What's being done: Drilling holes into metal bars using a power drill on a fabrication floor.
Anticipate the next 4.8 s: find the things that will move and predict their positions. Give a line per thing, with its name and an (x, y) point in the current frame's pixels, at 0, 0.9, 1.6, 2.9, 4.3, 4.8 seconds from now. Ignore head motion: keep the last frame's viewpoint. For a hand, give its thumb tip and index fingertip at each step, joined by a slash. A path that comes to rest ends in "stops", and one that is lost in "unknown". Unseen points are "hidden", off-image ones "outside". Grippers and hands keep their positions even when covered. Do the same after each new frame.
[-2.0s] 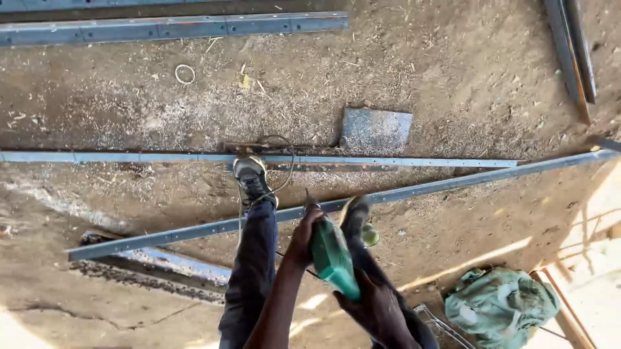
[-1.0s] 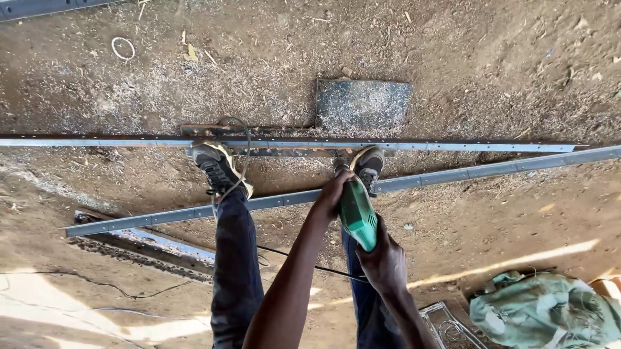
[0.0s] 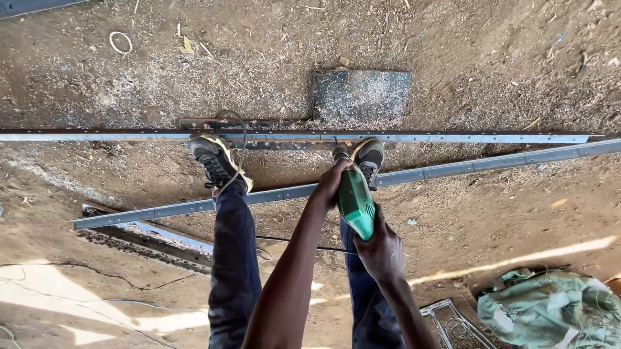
green power drill: (355, 198) (341, 180) (309, 189) (283, 181) (344, 191) (342, 188)
light green mug with blue rim: (369, 222) (369, 222) (375, 221) (243, 16) stops
left hand: (357, 163)/(359, 169) (369, 199)/(332, 176) (314, 199)/(302, 189) (295, 198)/(276, 179) (345, 192)/(338, 187) (319, 187)/(329, 186)
right hand: (357, 234)/(373, 205) (313, 235)/(345, 195) (366, 223)/(388, 222) (238, 44)/outside (357, 238)/(358, 222) (341, 244)/(351, 214)

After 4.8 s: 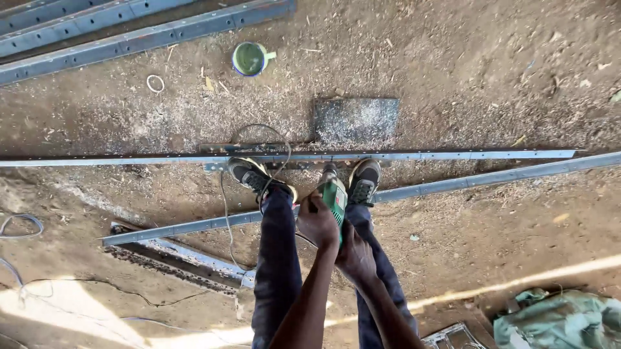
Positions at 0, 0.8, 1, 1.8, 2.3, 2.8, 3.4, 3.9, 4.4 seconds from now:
left hand: (313, 197)/(322, 196) (311, 203)/(322, 204) (311, 204)/(320, 207) (318, 202)/(328, 198) (322, 199)/(331, 196) (322, 194)/(333, 190) (312, 198)/(314, 198) (304, 208)/(311, 203) (317, 211)/(326, 203)
right hand: (336, 250)/(344, 223) (336, 251)/(344, 223) (334, 253)/(341, 222) (352, 245)/(349, 228) (355, 240)/(349, 224) (348, 246)/(345, 226) (330, 250)/(339, 222) (320, 247)/(333, 226) (325, 252)/(337, 227)

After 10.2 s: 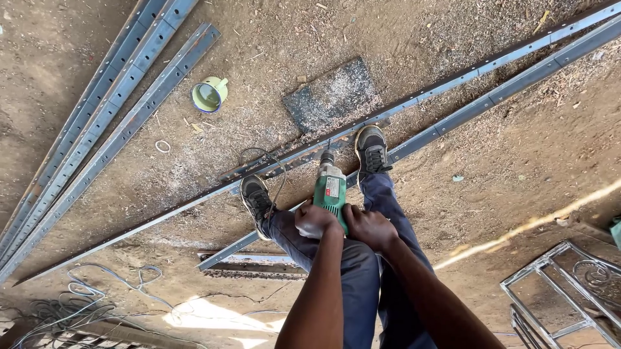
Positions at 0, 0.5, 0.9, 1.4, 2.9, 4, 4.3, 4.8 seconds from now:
green power drill: (330, 190) (330, 189) (331, 189) (332, 189) (315, 193) (322, 227) (336, 228) (319, 214)
left hand: (305, 210)/(313, 199) (306, 208)/(313, 198) (308, 210)/(313, 199) (310, 205)/(315, 196) (307, 184)/(302, 187) (314, 240)/(308, 223) (305, 222)/(322, 212) (306, 184)/(313, 186)
right hand: (347, 230)/(348, 208) (349, 229)/(349, 209) (349, 228)/(349, 208) (353, 227)/(350, 205) (339, 229)/(332, 204) (349, 259)/(349, 243) (347, 261)/(357, 248) (322, 244)/(334, 224)

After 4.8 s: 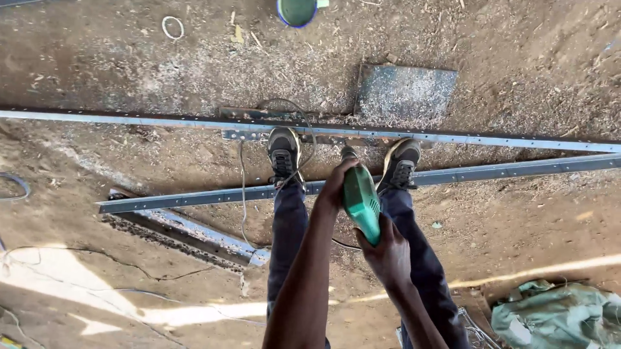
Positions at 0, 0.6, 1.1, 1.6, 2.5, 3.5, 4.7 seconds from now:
green power drill: (360, 199) (360, 191) (358, 190) (357, 188) (360, 178) (360, 179) (362, 170)
left hand: (358, 160)/(360, 166) (364, 152)/(362, 161) (342, 182)/(335, 179) (354, 193)/(335, 187) (363, 177)/(345, 172) (373, 187)/(358, 168) (352, 174)/(341, 166)
right hand: (355, 233)/(378, 217) (361, 226)/(375, 218) (360, 230)/(372, 213) (375, 236)/(371, 216) (362, 228)/(367, 213) (352, 236)/(375, 201) (374, 226)/(384, 179)

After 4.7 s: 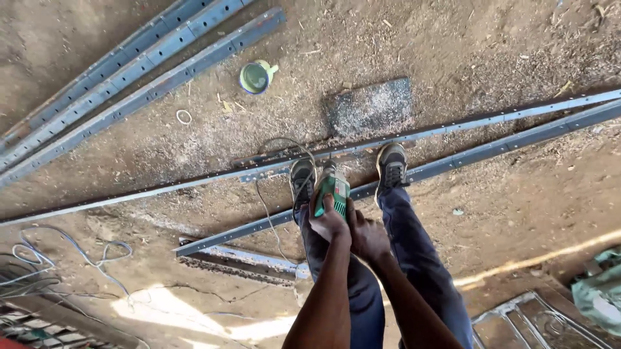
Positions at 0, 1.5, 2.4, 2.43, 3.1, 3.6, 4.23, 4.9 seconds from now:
right hand: (350, 236)/(348, 197) (342, 237)/(340, 200) (337, 237)/(341, 200) (337, 236)/(341, 200) (338, 235)/(345, 200) stops

